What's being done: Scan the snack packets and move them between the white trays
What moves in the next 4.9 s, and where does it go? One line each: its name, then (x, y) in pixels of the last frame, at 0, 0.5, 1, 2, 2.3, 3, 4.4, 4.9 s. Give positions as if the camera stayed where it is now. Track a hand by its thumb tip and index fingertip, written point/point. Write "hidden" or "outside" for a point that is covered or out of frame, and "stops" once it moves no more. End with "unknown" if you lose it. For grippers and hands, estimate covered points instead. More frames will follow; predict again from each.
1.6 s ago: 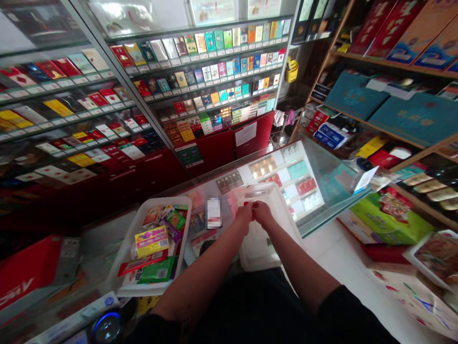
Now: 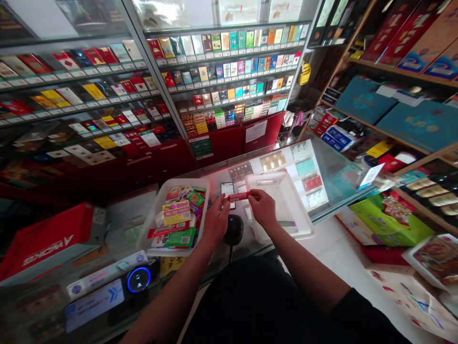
red snack stick packet: (238, 197) (236, 202) (235, 202) (184, 191) stops
left hand: (228, 202)/(228, 194) (221, 208)/(223, 200) (219, 211)/(222, 202) (160, 196)/(160, 189) (181, 194)/(182, 187) (246, 187)/(246, 184) (270, 183)/(269, 191) (269, 182)/(271, 192)
right hand: (250, 195)/(249, 192) (249, 200)/(246, 194) (246, 202)/(243, 195) (187, 198)/(187, 184) (206, 198)/(205, 185) (258, 193)/(260, 183) (266, 196)/(265, 198) (269, 195)/(270, 195)

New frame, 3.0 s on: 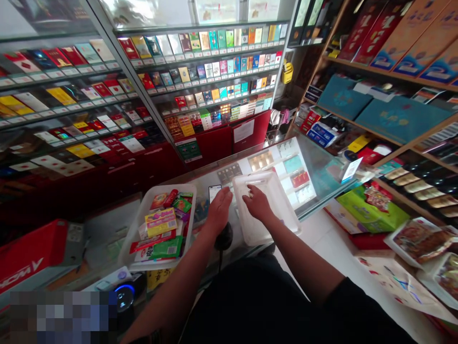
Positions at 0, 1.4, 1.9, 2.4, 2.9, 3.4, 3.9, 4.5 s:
small black and white snack packet: (250, 194) (255, 195) (256, 196) (257, 197) (258, 192) (249, 194) (224, 203) (216, 211)
left hand: (230, 192)/(231, 188) (257, 184)/(257, 192) (256, 183)/(259, 193) unknown
right hand: (245, 196)/(246, 185) (254, 197)/(253, 199) (257, 196)/(258, 195) (255, 196)/(255, 197) (263, 189)/(261, 186) (259, 191)/(257, 186) (239, 204)/(234, 195) (228, 208)/(222, 203)

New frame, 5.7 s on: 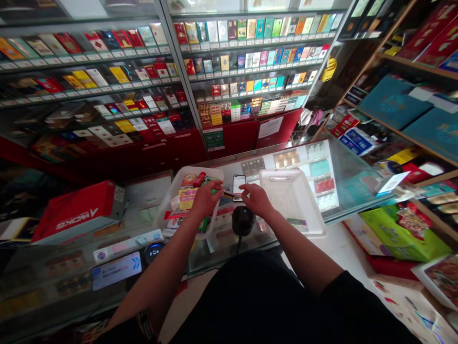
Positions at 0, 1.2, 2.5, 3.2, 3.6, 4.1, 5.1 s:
small black and white snack packet: (231, 195) (193, 197) hidden (186, 210) stops
green snack stick packet: (297, 223) (297, 223) (291, 218) (291, 197) (284, 195) (265, 196) (252, 197)
left hand: (221, 190)/(222, 184) (184, 200)/(182, 196) (289, 221)/(289, 217) (282, 201)/(279, 194) (274, 193)/(270, 191) (255, 194)/(254, 195) (236, 195)/(243, 195)
right hand: (244, 196)/(238, 189) (210, 204)/(205, 201) (295, 219)/(295, 216) (302, 202)/(298, 194) (291, 198)/(289, 191) (276, 197)/(274, 194) (265, 203)/(260, 198)

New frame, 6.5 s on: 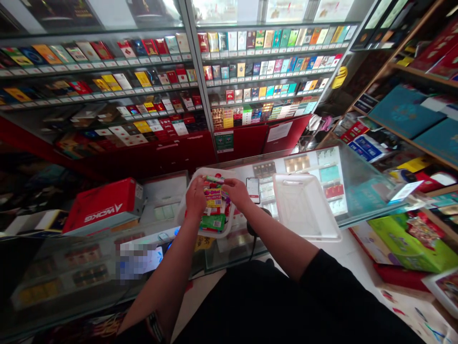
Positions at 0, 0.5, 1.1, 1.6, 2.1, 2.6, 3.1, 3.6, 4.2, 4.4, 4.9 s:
green snack stick packet: (214, 180) (204, 187) hidden hidden hidden hidden hidden hidden hidden hidden hidden
long white translucent packet: (290, 182) (290, 182) (290, 182) (290, 182) (290, 183) (292, 186) (294, 185) (298, 187) (292, 192) (285, 194) (272, 196)
left hand: (199, 179)/(206, 176) (193, 181)/(200, 181) (253, 172)/(255, 172) (294, 179)/(291, 178) (291, 186)/(284, 177) (290, 185)/(293, 186) (297, 184)/(299, 183) (300, 194)/(295, 192) (288, 192)/(282, 189) (276, 193)/(274, 188) (260, 195)/(261, 189)
right hand: (223, 186)/(222, 182) (211, 189)/(213, 185) (259, 184)/(258, 179) (297, 184)/(298, 179) (299, 186)/(301, 178) (301, 189)/(296, 185) (302, 183)/(300, 184) (313, 181)/(312, 181) (310, 187)/(307, 185) (303, 190)/(301, 185) (291, 196)/(288, 191)

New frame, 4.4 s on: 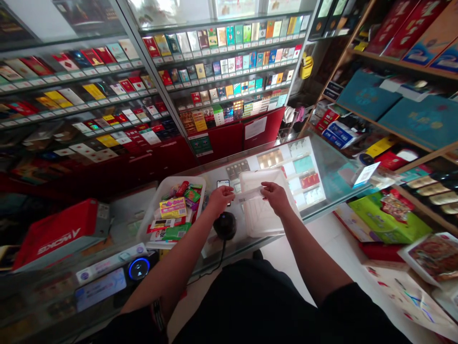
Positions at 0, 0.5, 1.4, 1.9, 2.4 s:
long white translucent packet: (248, 195) (236, 199) (208, 199) (163, 197) hidden
left hand: (235, 196)/(234, 191) (221, 200)/(223, 194) (194, 199)/(194, 195) (150, 200)/(151, 194) (145, 219)/(148, 211)
right hand: (261, 190)/(261, 184) (252, 197)/(250, 192) (225, 199)/(223, 199) (181, 204)/(177, 203) (189, 229)/(192, 212)

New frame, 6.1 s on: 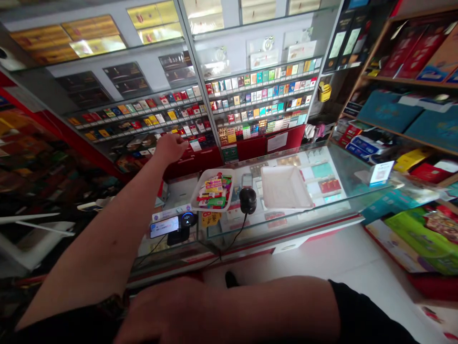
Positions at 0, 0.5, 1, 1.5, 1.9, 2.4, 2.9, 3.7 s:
small black and white snack packet: hidden hidden hidden (206, 193) (218, 183) (241, 178) (245, 181) (245, 183)
left hand: (186, 143)/(181, 147) (193, 201)/(194, 205) (200, 193)/(200, 192) (201, 192)/(203, 192) (214, 184)/(216, 184) (234, 177)/(235, 173) (237, 179)/(240, 175) (238, 181)/(240, 178)
right hand: outside (227, 220)/(227, 224) (212, 194)/(215, 191) (213, 194)/(212, 194) (227, 184)/(224, 181) (250, 177)/(247, 173) (253, 180)/(249, 177) (253, 184)/(249, 180)

